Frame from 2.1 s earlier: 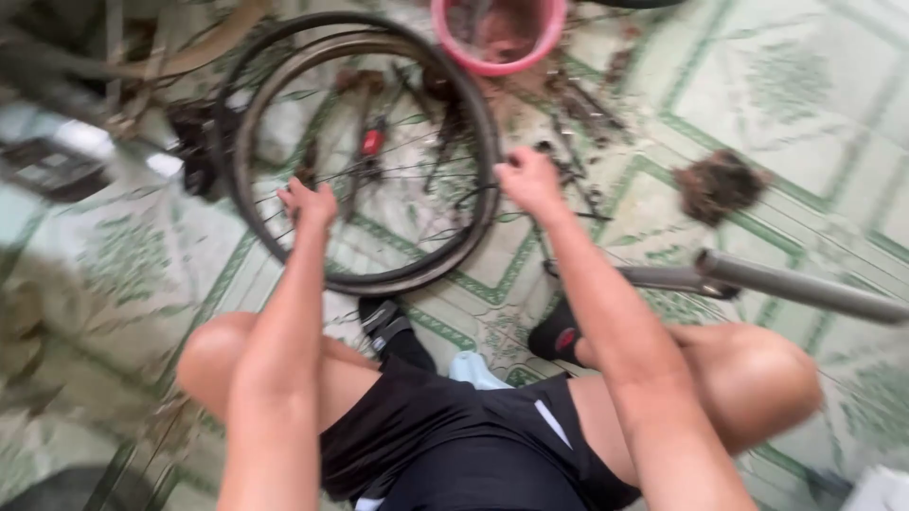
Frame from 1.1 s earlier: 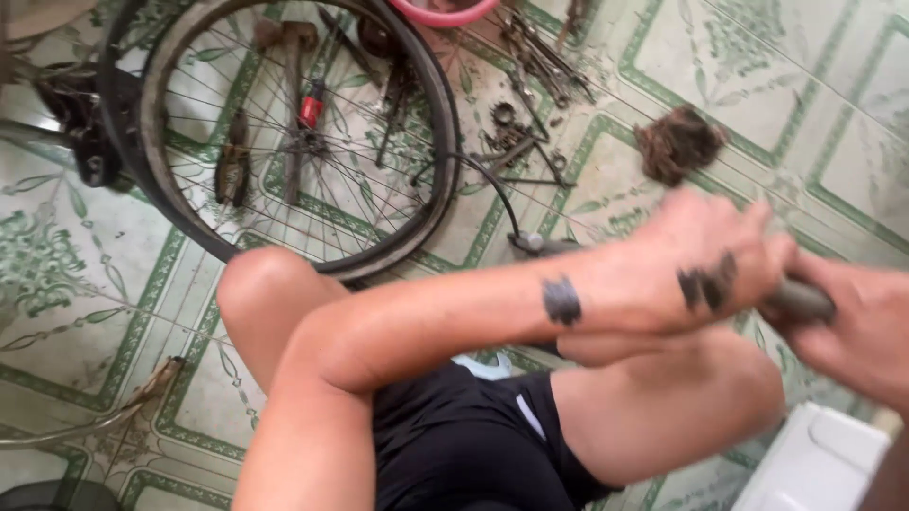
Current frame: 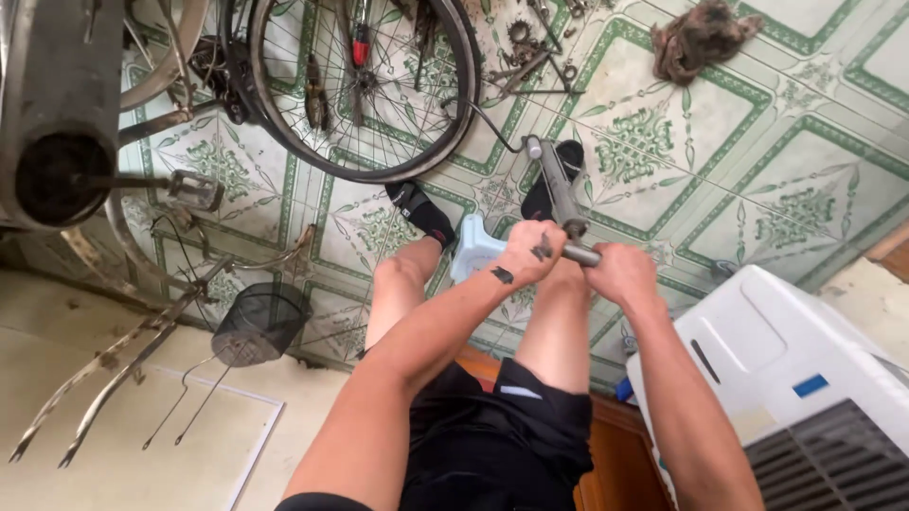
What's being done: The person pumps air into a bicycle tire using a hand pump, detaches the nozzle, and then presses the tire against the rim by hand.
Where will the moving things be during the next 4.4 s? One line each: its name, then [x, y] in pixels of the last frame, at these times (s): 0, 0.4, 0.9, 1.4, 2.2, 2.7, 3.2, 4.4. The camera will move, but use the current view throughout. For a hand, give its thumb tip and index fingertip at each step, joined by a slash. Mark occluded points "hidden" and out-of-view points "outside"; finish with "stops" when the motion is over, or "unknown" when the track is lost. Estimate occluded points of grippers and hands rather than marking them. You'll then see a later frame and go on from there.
grey floor pump with black hose: [565, 210] [556, 217] [555, 208] [557, 217] [553, 214] [546, 211] [577, 220] [581, 208]
left hand: [557, 246]/[554, 250] [572, 347]/[567, 347] [543, 249]/[538, 253] [548, 258]/[543, 261] [545, 252]/[538, 256] [539, 241]/[529, 248] [572, 300]/[565, 302] [571, 296]/[572, 291]
right hand: [586, 264]/[593, 262] [625, 367]/[622, 354] [581, 260]/[585, 258] [587, 277]/[591, 275] [578, 265]/[581, 267] [574, 262]/[576, 262] [605, 322]/[613, 322] [609, 325]/[615, 319]

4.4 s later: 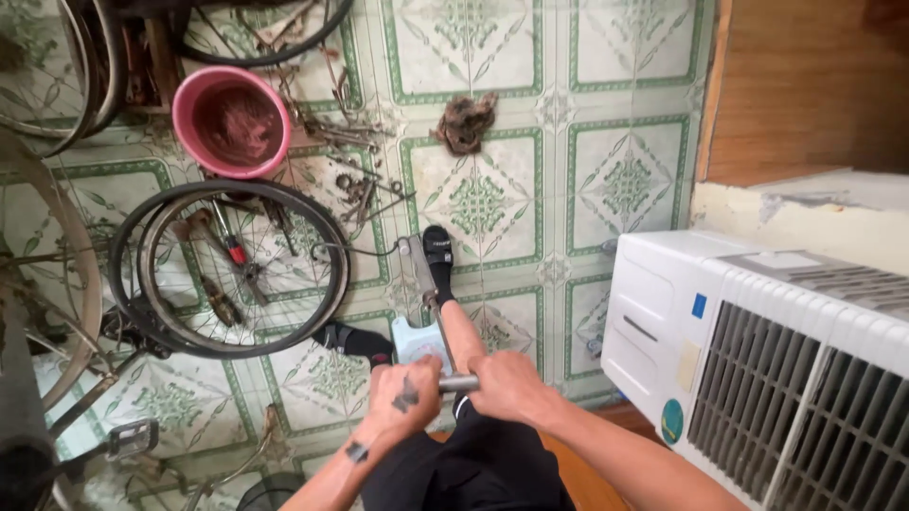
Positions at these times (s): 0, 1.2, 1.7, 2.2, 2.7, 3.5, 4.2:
grey floor pump with black hose: [429, 291] [416, 292] [405, 316] [414, 295] [416, 291] [412, 300] [423, 296]
left hand: [433, 376]/[433, 371] [413, 318]/[413, 322] [445, 406]/[445, 402] [424, 329]/[423, 327] [421, 322]/[420, 326] [442, 346]/[441, 345] [428, 323]/[426, 325]
right hand: [473, 383]/[479, 374] [440, 319]/[445, 316] [483, 416]/[485, 399] [439, 333]/[449, 327] [444, 326]/[451, 322] [464, 346]/[469, 340] [452, 330]/[458, 322]

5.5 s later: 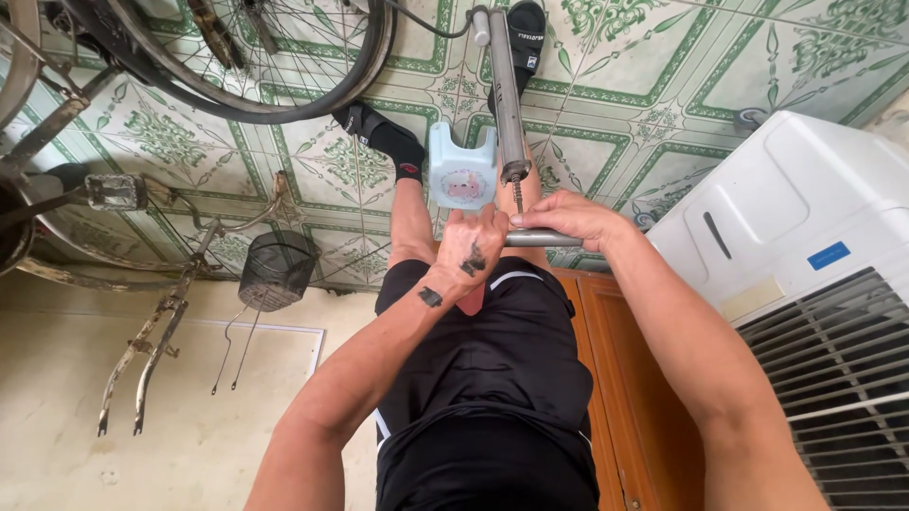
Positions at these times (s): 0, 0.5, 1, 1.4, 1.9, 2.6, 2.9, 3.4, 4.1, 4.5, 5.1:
grey floor pump with black hose: [511, 149] [513, 144] [512, 149] [513, 150] [518, 153] [511, 142] [515, 131] [503, 164] [513, 130] [511, 127] [518, 121]
left hand: [492, 232]/[493, 230] [493, 234]/[495, 231] [490, 234]/[494, 228] [491, 232]/[492, 231] [498, 237]/[497, 234] [493, 200]/[492, 196] [511, 185]/[498, 176] [519, 315]/[517, 308] [497, 190]/[496, 188] [499, 185]/[499, 184] [509, 240]/[498, 174]
right hand: [516, 219]/[519, 232] [521, 220]/[523, 229] [522, 216]/[523, 229] [518, 221]/[522, 227] [544, 267]/[556, 251] [530, 203]/[548, 208] [537, 199]/[545, 193] [565, 314]/[574, 306] [539, 203]/[543, 192] [539, 200]/[540, 188] [549, 227]/[554, 168]

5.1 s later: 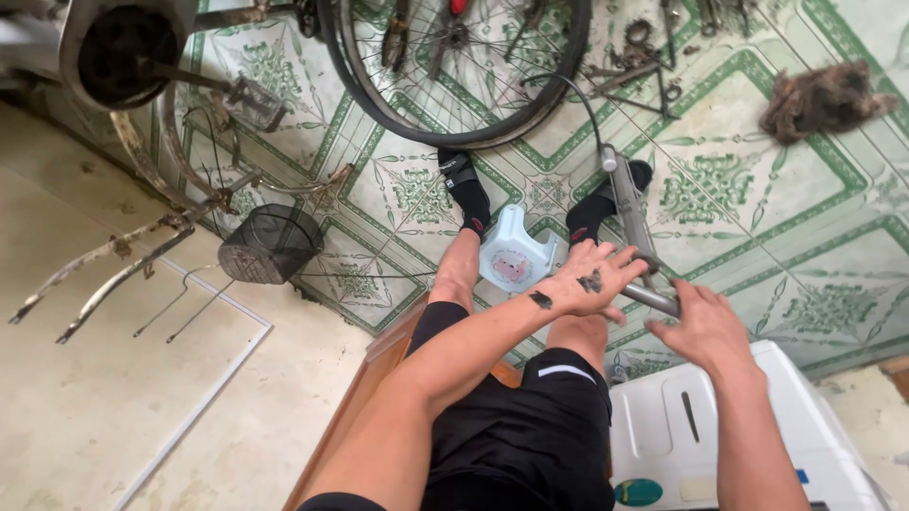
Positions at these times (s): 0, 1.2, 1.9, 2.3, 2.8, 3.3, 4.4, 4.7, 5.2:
grey floor pump with black hose: [636, 238] [677, 215] stops
black bicycle inner tube: [452, 50] [466, 10] [445, 16] [449, 30] [411, 46] [410, 51] [422, 48] [428, 43] [433, 32]
left hand: [619, 316]/[639, 262] [354, 44]/[332, 35] [334, 45]/[308, 29] [472, 77]/[464, 73] [514, 113]/[529, 109] [511, 110]/[515, 105] [530, 123]/[537, 120] [527, 121]/[524, 121] [533, 90]/[515, 83]
right hand: [653, 324]/[678, 283] [549, 124]/[554, 121] [539, 104]/[550, 94] [548, 89]/[570, 88] [531, 100]/[530, 103] [538, 96]/[538, 97] [546, 99]/[540, 100] [550, 96]/[547, 96] [543, 104]/[542, 104]

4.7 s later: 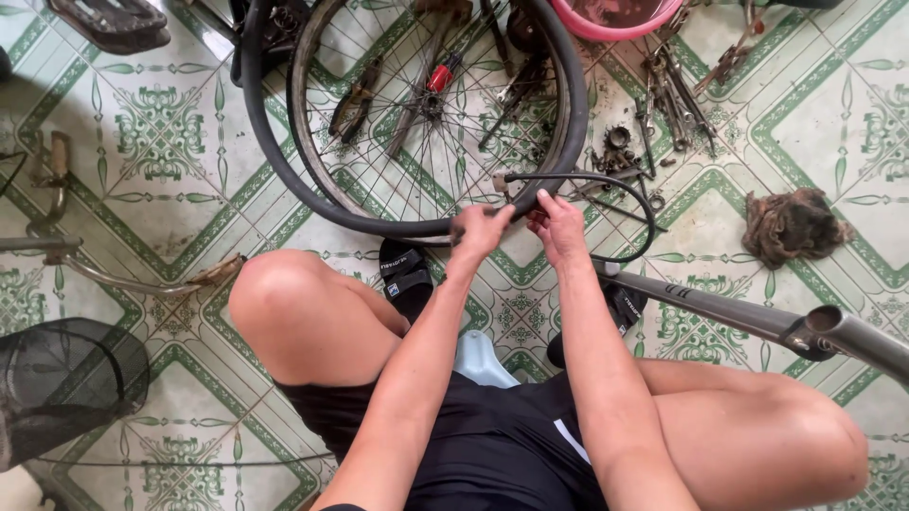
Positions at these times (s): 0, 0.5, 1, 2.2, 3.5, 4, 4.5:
grey floor pump with black hose: [774, 322] [774, 322] [774, 322] [774, 322] [774, 322] [723, 341] [683, 356]
black bicycle inner tube: [415, 94] [415, 92] [421, 75] [405, 67] [435, 83] [393, 127] [393, 127]
left hand: [517, 213]/[503, 219] [512, 191]/[486, 184] [514, 189]/[497, 191] [528, 196]/[527, 199] [502, 180]/[492, 163] [694, 209]/[683, 174] [821, 424]/[826, 368]
right hand: [542, 192]/[536, 194] [535, 200]/[528, 202] [519, 189]/[522, 181] [526, 180]/[527, 181] [701, 409]/[702, 327] unknown

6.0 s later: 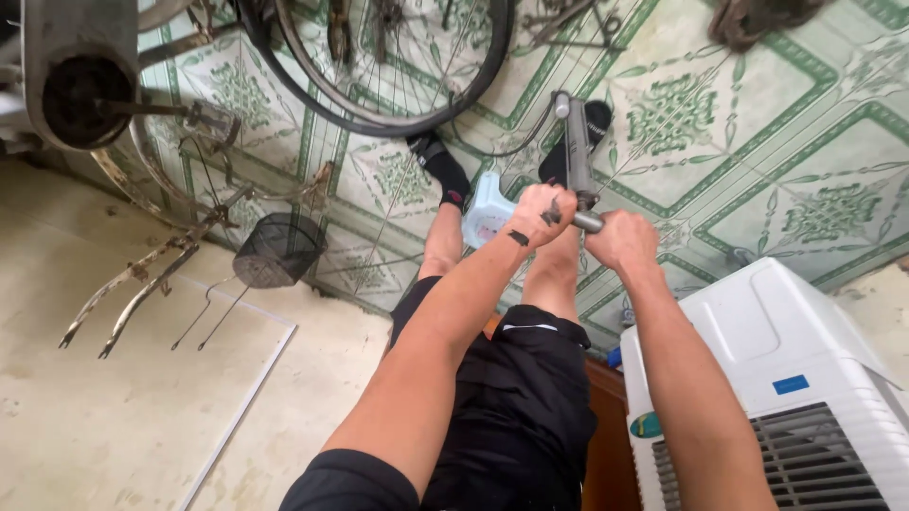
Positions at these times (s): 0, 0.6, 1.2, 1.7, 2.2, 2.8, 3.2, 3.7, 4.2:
grey floor pump with black hose: [578, 182] [615, 206] [593, 174] [642, 208] [596, 171] [626, 187] [617, 187] [591, 161] [607, 182]
left hand: [567, 204]/[562, 205] [569, 329]/[575, 322] [564, 199]/[556, 204] [574, 313]/[584, 299] [569, 197]/[561, 199] [587, 260]/[582, 260] [590, 267]/[575, 270] [569, 188]/[556, 196] [585, 328]/[589, 321]
right hand: [594, 228]/[597, 227] [617, 355]/[619, 339] [602, 227]/[599, 224] [621, 345]/[629, 330] [608, 229]/[607, 220] [624, 290]/[632, 283] [615, 290]/[619, 290] [597, 214]/[601, 211] [616, 352]/[623, 329]

